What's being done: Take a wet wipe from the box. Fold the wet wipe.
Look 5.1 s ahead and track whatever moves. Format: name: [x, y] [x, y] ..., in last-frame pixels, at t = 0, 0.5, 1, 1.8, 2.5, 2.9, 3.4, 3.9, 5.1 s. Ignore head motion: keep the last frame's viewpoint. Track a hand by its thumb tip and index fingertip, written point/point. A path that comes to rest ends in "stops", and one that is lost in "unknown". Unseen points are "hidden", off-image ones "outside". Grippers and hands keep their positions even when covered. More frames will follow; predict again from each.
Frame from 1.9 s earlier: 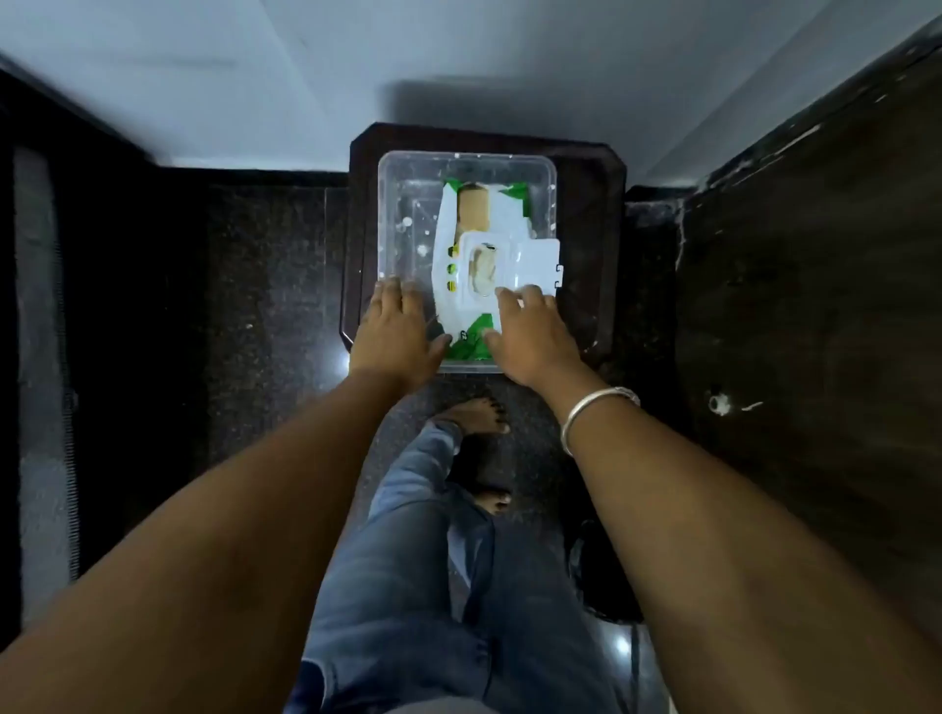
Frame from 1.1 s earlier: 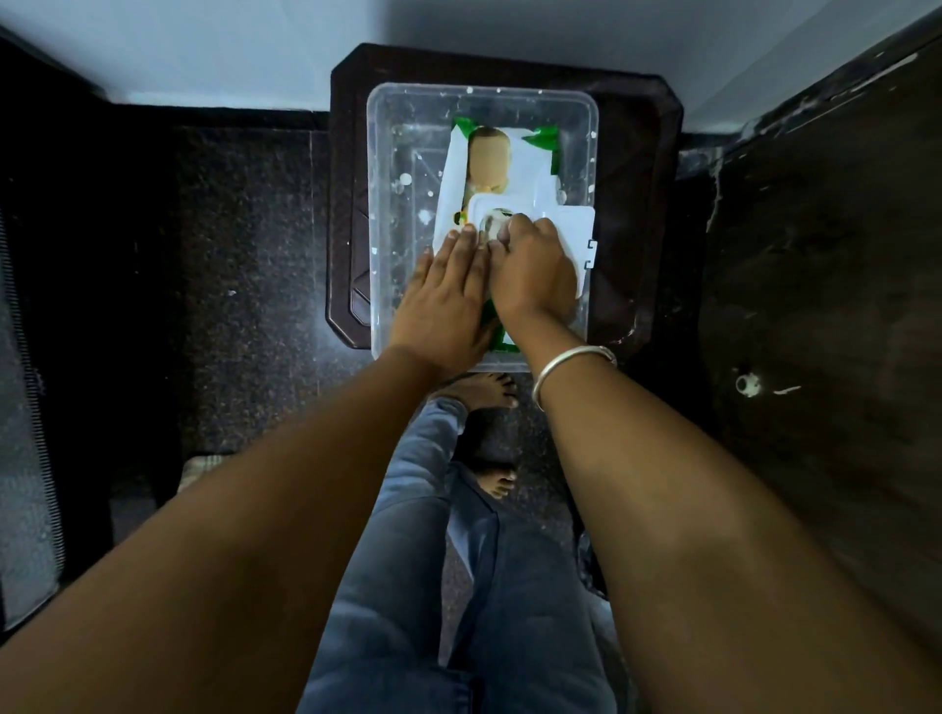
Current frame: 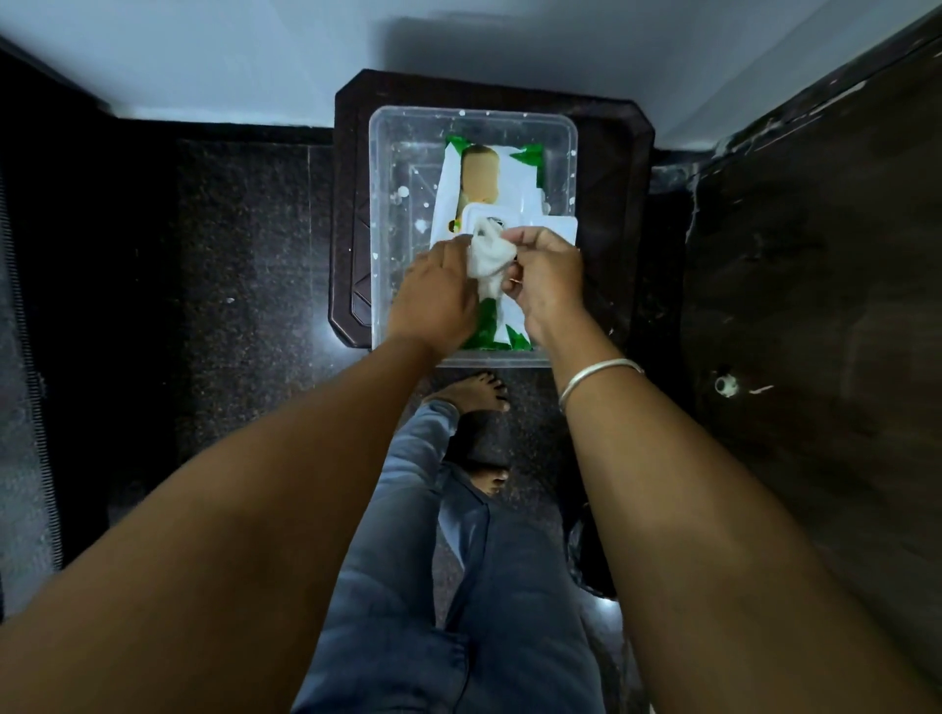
white wet wipe: [490, 255] [560, 255] outside hidden hidden hidden hidden hidden hidden
left hand: [468, 279]/[463, 233] [534, 235]/[558, 209] outside unknown
right hand: [519, 268]/[503, 242] [574, 236]/[570, 205] [910, 400]/outside unknown

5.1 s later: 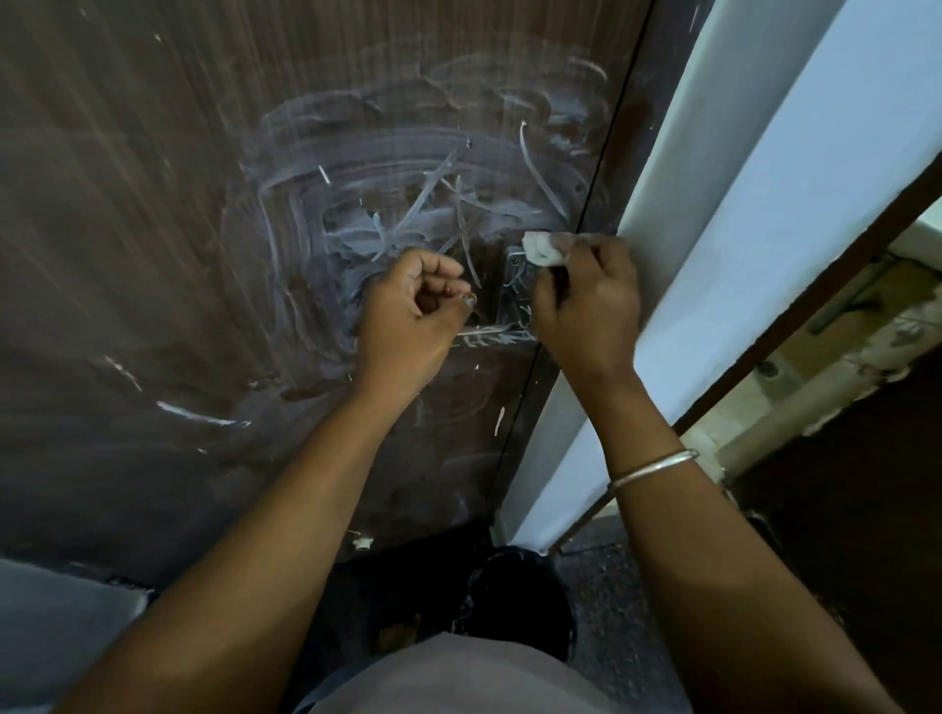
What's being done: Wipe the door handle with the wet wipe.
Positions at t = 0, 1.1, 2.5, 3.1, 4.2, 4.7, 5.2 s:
white wet wipe: [543, 249] [546, 246] [560, 262] [552, 269] [544, 315] [550, 297] [548, 294]
left hand: [466, 296]/[459, 274] [450, 300]/[453, 296] [452, 310]/[453, 301] [442, 308]/[448, 297] [400, 299]/[423, 314] [357, 287]/[414, 310] [354, 282]/[419, 310]
right hand: [556, 267]/[561, 242] [560, 264]/[562, 250] [569, 261]/[569, 247] [566, 298]/[569, 251] [563, 323]/[547, 293] [563, 314]/[550, 285] [587, 304]/[548, 279]

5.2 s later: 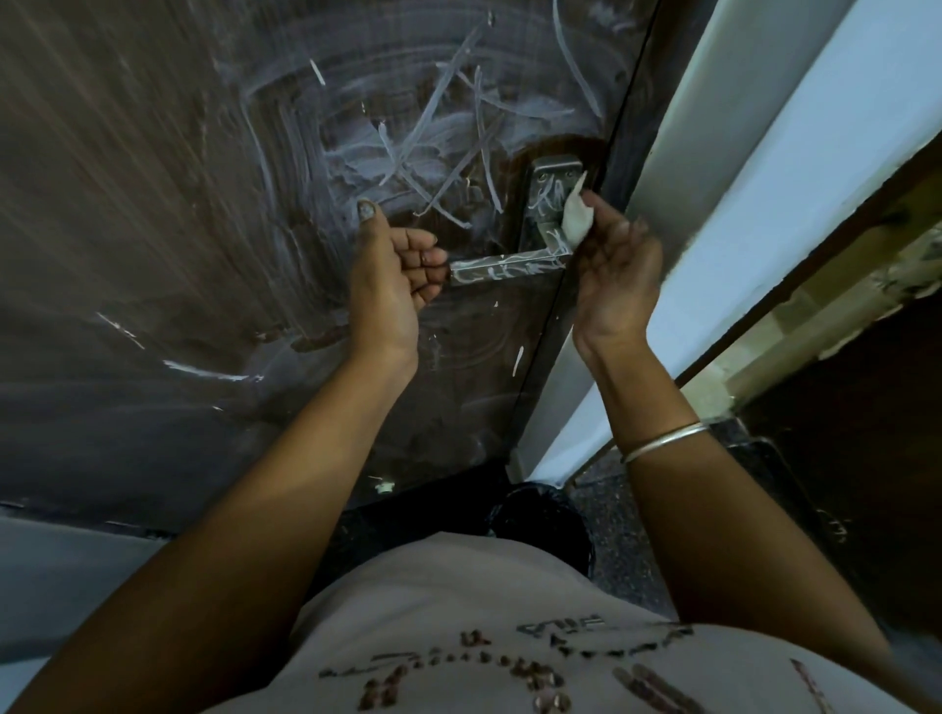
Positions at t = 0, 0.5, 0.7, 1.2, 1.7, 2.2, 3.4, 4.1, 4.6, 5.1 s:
white wet wipe: [577, 215] [580, 192] [565, 278] [527, 283] [522, 285] [538, 282] [496, 253] [504, 237] [509, 225] [515, 219]
left hand: [362, 211]/[437, 240] [367, 210]/[442, 240] [366, 211]/[438, 241] [360, 211]/[435, 242] [356, 204]/[431, 238] [356, 207]/[430, 235] [524, 328]/[523, 278] [517, 348]/[514, 283] [486, 316]/[509, 235] [453, 196]/[519, 234]
right hand: [622, 223]/[577, 197] [632, 208]/[586, 173] [619, 285]/[574, 260] [574, 283]/[530, 270] [572, 278]/[521, 272] [586, 279]/[535, 267] [516, 292]/[500, 284] [585, 278]/[576, 267] [537, 272]/[553, 215] [536, 283]/[557, 225]

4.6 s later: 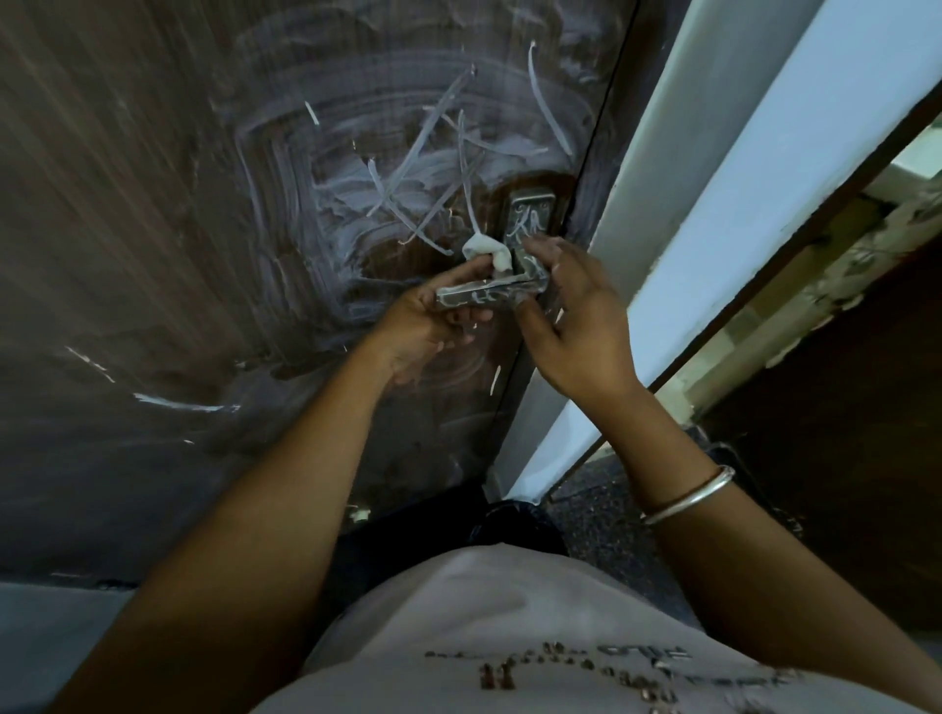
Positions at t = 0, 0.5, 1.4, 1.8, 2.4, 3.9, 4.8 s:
white wet wipe: [489, 252] [495, 246] [505, 222] [524, 193] [518, 194] [526, 199] [532, 214]
left hand: [469, 338]/[489, 261] [436, 226]/[499, 260] [469, 197]/[510, 216] [502, 162]/[544, 181] [506, 164]/[547, 192] [460, 283]/[465, 269] [457, 302]/[451, 275]
right hand: [519, 296]/[532, 243] [519, 305]/[536, 252] [519, 314]/[538, 259] [516, 307]/[534, 248] [506, 224]/[520, 179] [519, 223]/[523, 216] [528, 245]/[528, 234]

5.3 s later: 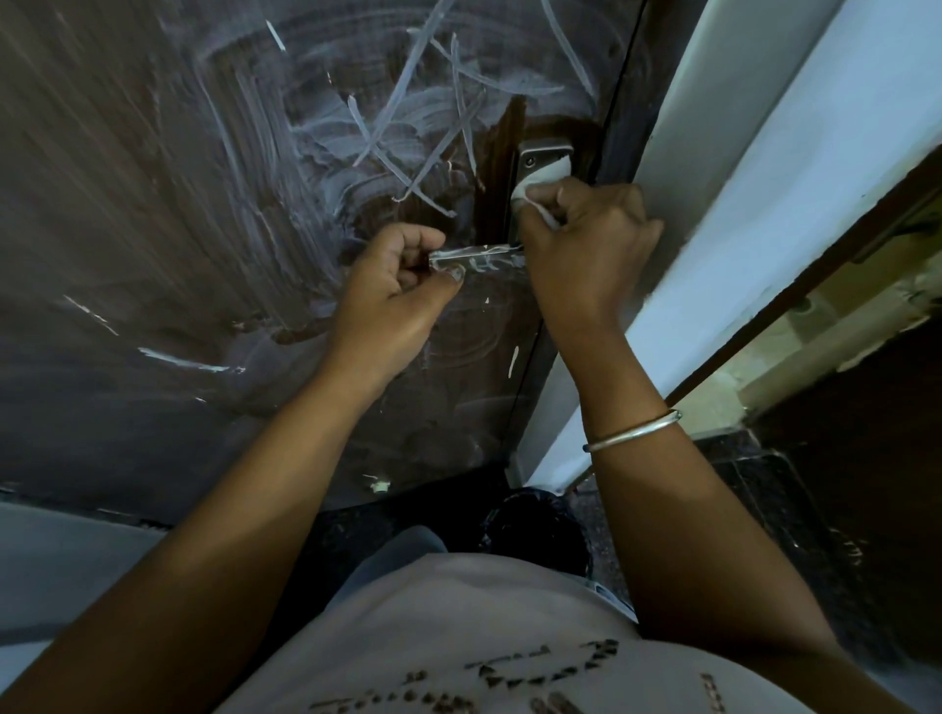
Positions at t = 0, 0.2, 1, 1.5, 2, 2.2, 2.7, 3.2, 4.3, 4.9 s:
white wet wipe: [539, 185] [555, 185] [589, 159] [545, 218] [549, 224] [544, 217] [537, 214] [542, 224] [534, 231] [444, 241]
left hand: [454, 266]/[447, 235] [452, 266]/[438, 228] [438, 266]/[427, 231] [446, 252]/[436, 222] [448, 258]/[440, 225] [447, 272]/[442, 223] [454, 285]/[441, 226] [448, 292]/[434, 232] [423, 301]/[417, 239] [414, 307]/[404, 249]
right hand: [529, 197]/[539, 186] [543, 190]/[557, 190] [591, 167]/[595, 144] [571, 226]/[537, 214] [584, 234]/[550, 222] [578, 228]/[543, 211] [566, 218]/[533, 201] [565, 241]/[546, 218] [547, 269]/[532, 239] [448, 288]/[438, 262]

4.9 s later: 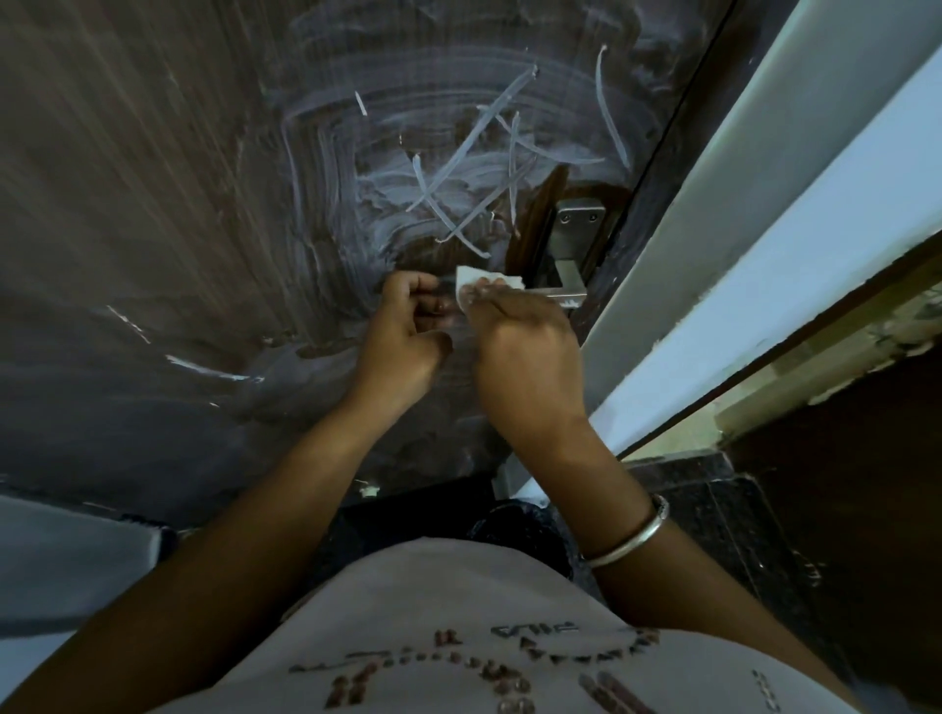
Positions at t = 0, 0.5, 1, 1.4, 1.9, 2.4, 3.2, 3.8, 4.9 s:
white wet wipe: [483, 284] [472, 285] [474, 291] [477, 293] [477, 300] [580, 319] [504, 329] [492, 327] [483, 314]
left hand: [445, 338]/[441, 285] [432, 341]/[428, 288] [431, 339]/[422, 289] [430, 340]/[421, 294] [435, 344]/[428, 296] [467, 341]/[488, 270] [441, 354]/[474, 275] [433, 362]/[473, 279] [431, 359]/[472, 280]
right hand: [484, 328]/[474, 302] [477, 330]/[465, 306] [450, 345]/[465, 360] [450, 345]/[465, 358] [468, 324]/[465, 329] [584, 321]/[592, 291] [504, 334]/[503, 304] [493, 333]/[491, 303] [484, 328]/[487, 317]

